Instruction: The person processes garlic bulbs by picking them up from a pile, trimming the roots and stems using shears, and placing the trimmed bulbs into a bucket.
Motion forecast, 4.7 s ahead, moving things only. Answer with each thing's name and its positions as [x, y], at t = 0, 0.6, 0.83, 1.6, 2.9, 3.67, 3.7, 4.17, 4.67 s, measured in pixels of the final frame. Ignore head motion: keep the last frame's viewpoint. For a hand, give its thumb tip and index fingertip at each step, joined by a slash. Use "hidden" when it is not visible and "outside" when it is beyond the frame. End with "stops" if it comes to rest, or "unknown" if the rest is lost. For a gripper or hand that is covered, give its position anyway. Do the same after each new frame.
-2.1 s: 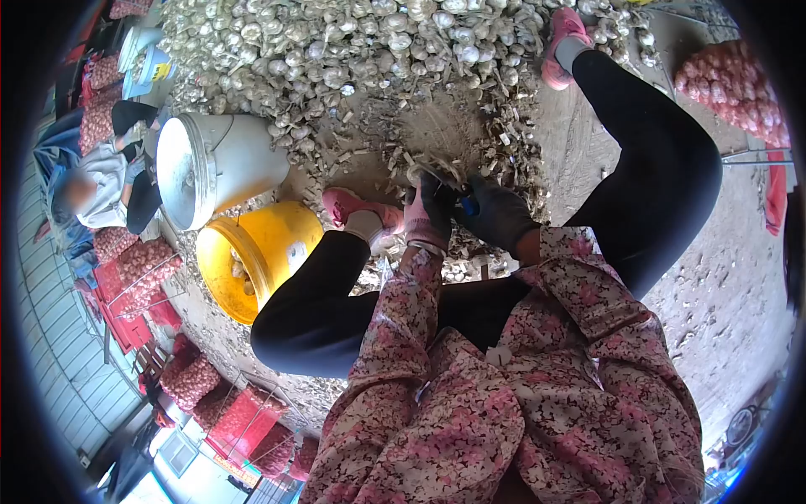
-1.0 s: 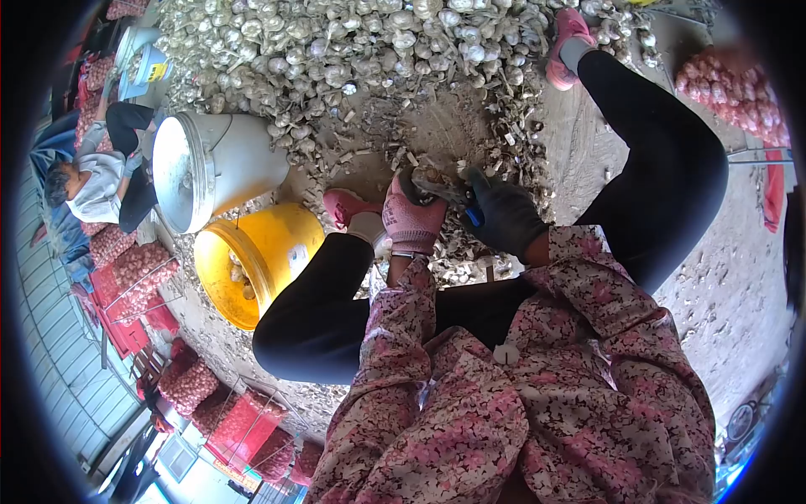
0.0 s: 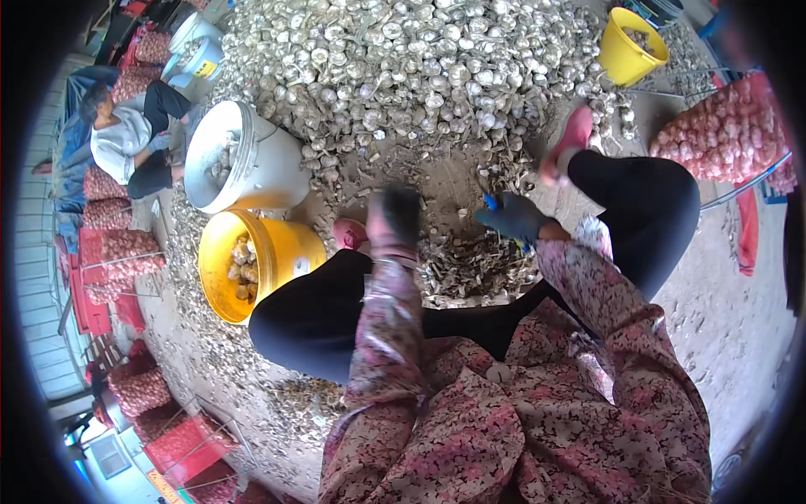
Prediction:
shears with blue and red handles: [489, 202] [440, 133] [434, 125] [457, 164] [475, 176] [452, 205] [452, 206] [465, 186] [458, 169]
garlic bulb: hidden hidden hidden [396, 141] [397, 177] [413, 188] [413, 190] [404, 185] [212, 171]
low wooden stool: [498, 288] [512, 283] [512, 268] [487, 277] stops
left hand: [412, 195]/[405, 198] [518, 276]/[516, 273] [514, 268]/[511, 266] [377, 151]/[409, 146] [410, 180]/[405, 175] [429, 196]/[397, 181] [429, 198]/[398, 184] [412, 196]/[404, 176] [331, 179]/[324, 171]
right hand: [479, 217]/[496, 215] [446, 136]/[458, 122] [439, 124]/[448, 113] [458, 181]/[464, 171] [465, 183]/[470, 176] [459, 213]/[463, 201] [461, 214]/[464, 201] [466, 196]/[471, 185] [450, 182]/[456, 185]

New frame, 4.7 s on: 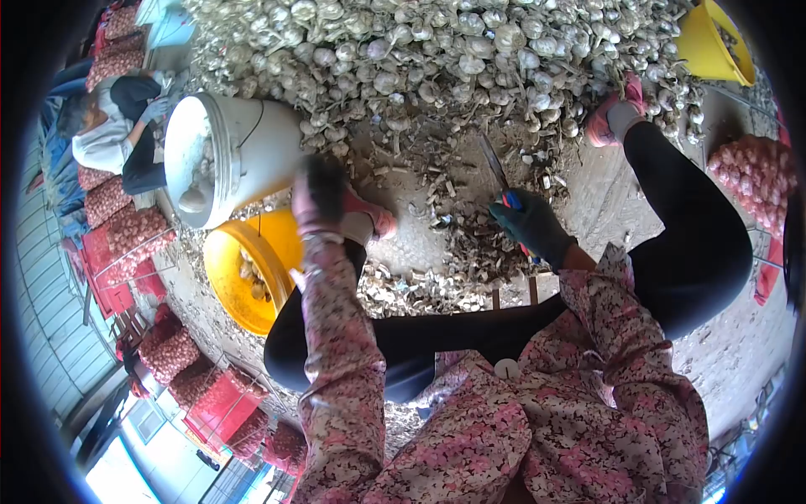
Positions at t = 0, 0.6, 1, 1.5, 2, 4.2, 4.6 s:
shears with blue and red handles: [502, 188] [496, 183] [490, 226] [497, 224] [494, 245] [513, 219] [492, 228]
garlic bulb: hidden [429, 142] [445, 201] [452, 212] [451, 223] hidden hidden
garlic bulb: hidden hidden hidden hidden hidden [436, 186] [452, 205]
left hand: [339, 174]/[329, 164] [431, 151]/[431, 142] [467, 215]/[434, 182] [468, 225]/[446, 200] [436, 220]/[448, 221] [443, 194]/[440, 177] [469, 223]/[444, 193]
right hand: [492, 210]/[497, 205] [493, 200]/[511, 166] [495, 249]/[509, 198] [506, 235]/[512, 219] [481, 261]/[487, 237] [508, 233]/[519, 204] [495, 248]/[507, 204]

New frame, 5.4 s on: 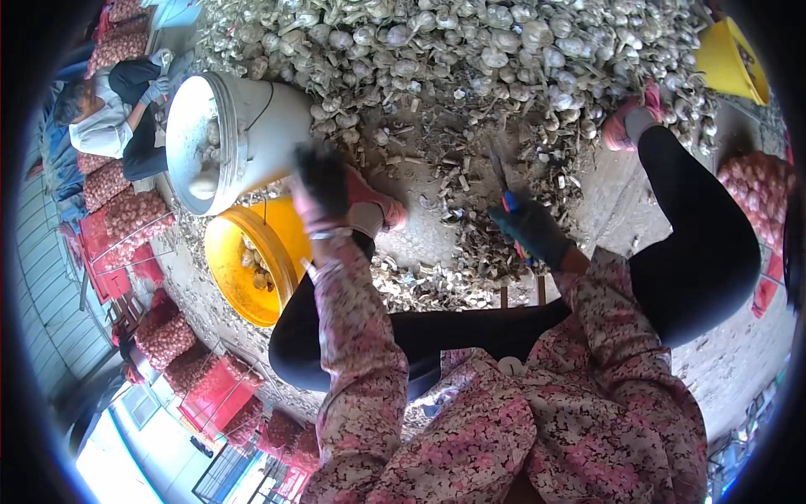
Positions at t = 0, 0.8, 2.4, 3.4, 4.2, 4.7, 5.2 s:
shears with blue and red handles: [505, 192] [505, 196] [526, 201] [531, 188] [516, 236] [514, 214] [534, 187]
garlic bulb: hidden hidden hidden [472, 130] [465, 196] [466, 205] hidden
left hand: [332, 161]/[317, 149] [472, 183]/[461, 154] [344, 168]/[332, 153] [457, 142]/[465, 135] [477, 216]/[461, 181] [471, 223]/[469, 193] [441, 107]/[434, 92]
right hand: [493, 215]/[499, 218] [500, 219]/[513, 206] [520, 222]/[530, 222] [521, 206]/[537, 182] [522, 257]/[541, 212] [515, 230]/[524, 219] [518, 200]/[519, 204]

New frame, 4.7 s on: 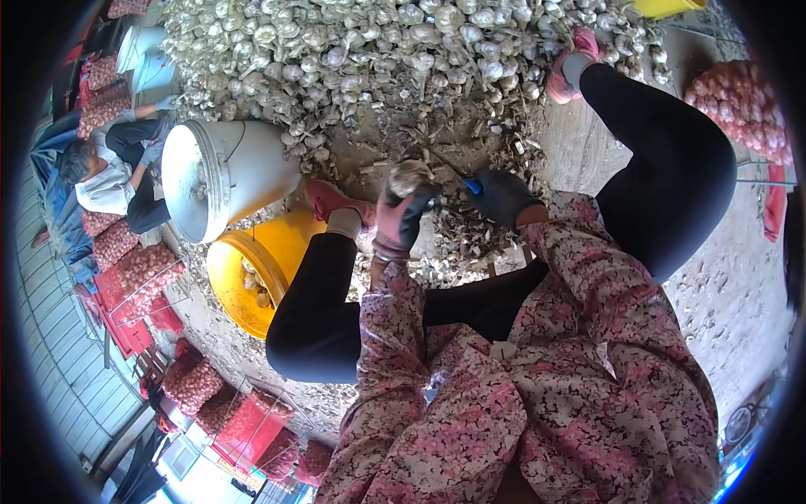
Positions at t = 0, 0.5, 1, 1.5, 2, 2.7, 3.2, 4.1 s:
shears with blue and red handles: [466, 181] [479, 152] [487, 133] [464, 163] [478, 187] [488, 194] [479, 180] [487, 150]
garlic bulb: hidden hidden [419, 59] [415, 150] [431, 172] [403, 163] [438, 150] [442, 136]
left hand: [415, 192]/[410, 168] [377, 105]/[369, 94] [427, 66]/[420, 60] [432, 164]/[420, 143] [448, 185]/[434, 163] [391, 162]/[413, 157] [432, 156]/[445, 146] [444, 143]/[434, 130]
right hand: [470, 195]/[479, 184] [464, 166]/[470, 172] [474, 142]/[484, 140] [479, 182]/[483, 135] [492, 207]/[492, 170] [479, 213]/[490, 192] [469, 201]/[474, 201] [480, 163]/[475, 179]

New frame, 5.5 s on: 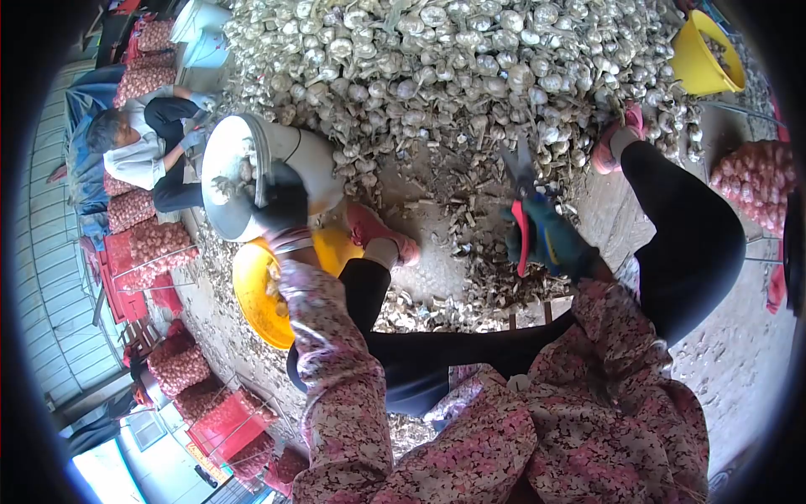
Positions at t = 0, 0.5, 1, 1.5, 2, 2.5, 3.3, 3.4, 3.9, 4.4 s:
shears with blue and red handles: [521, 202] [513, 203] [501, 206] [507, 249] [510, 256] [516, 257] [504, 249] [505, 249] [508, 217] [509, 207]
garlic bulb: hidden hidden [450, 178] [465, 230] [473, 243] [433, 223] [465, 225] [459, 225] hidden hidden
garlic bulb: hidden hidden hidden hidden hidden hidden hidden hidden [415, 114] [469, 180]
left hand: [254, 185]/[268, 164] [404, 83]/[408, 92] [459, 190]/[441, 166] [484, 244]/[457, 217] [489, 259]/[473, 239] [428, 221]/[436, 226] [453, 224]/[466, 230] [443, 225]/[461, 224] [418, 116]/[407, 117] [476, 195]/[460, 163]
right hand: [531, 196]/[507, 210] [506, 218]/[516, 204] [510, 229]/[525, 184] [513, 271]/[518, 222] [521, 269]/[521, 243] [503, 275]/[511, 255] [495, 264]/[496, 255] [497, 266]/[504, 262] [498, 233]/[508, 232] [511, 222]/[526, 206]

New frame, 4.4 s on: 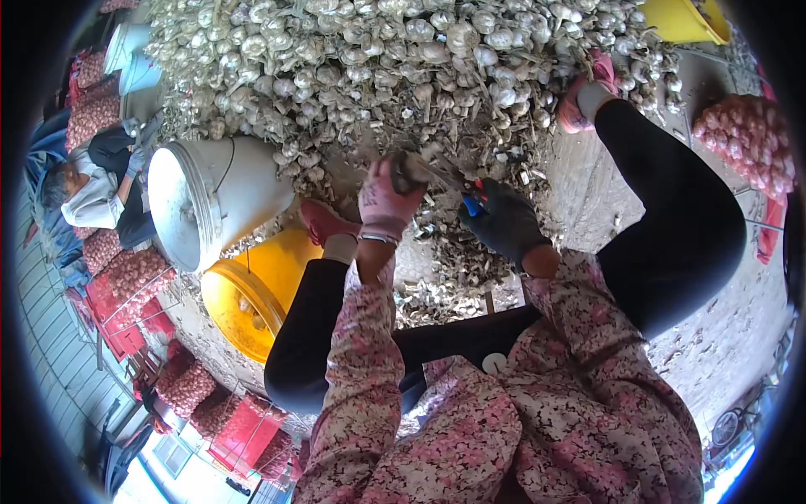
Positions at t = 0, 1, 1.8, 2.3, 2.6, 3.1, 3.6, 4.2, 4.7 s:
shears with blue and red handles: [463, 192] [483, 226] [469, 250] [484, 235] [479, 211] [495, 180] [469, 198] [464, 242] [481, 213]
garlic bulb: [413, 168] [401, 210] [421, 240] [400, 243] [166, 266] hidden hidden hidden hidden
garlic bulb: hidden hidden hidden hidden hidden [421, 90] [406, 179] [412, 231] [406, 222]
left hand: [423, 183]/[400, 151] [413, 223]/[390, 202] [439, 255]/[409, 229] [409, 260]/[388, 229] [174, 287]/[181, 238] [434, 93]/[410, 106] [418, 186]/[400, 162] [433, 238]/[385, 200] [419, 230]/[403, 207]
right hand: [466, 210]/[483, 187] [469, 250]/[481, 229] [481, 271]/[486, 233] [489, 241]/[494, 228] [473, 233]/[482, 234] [478, 196]/[483, 202] [481, 213]/[493, 181] [472, 266]/[483, 232] [476, 237]/[489, 226]

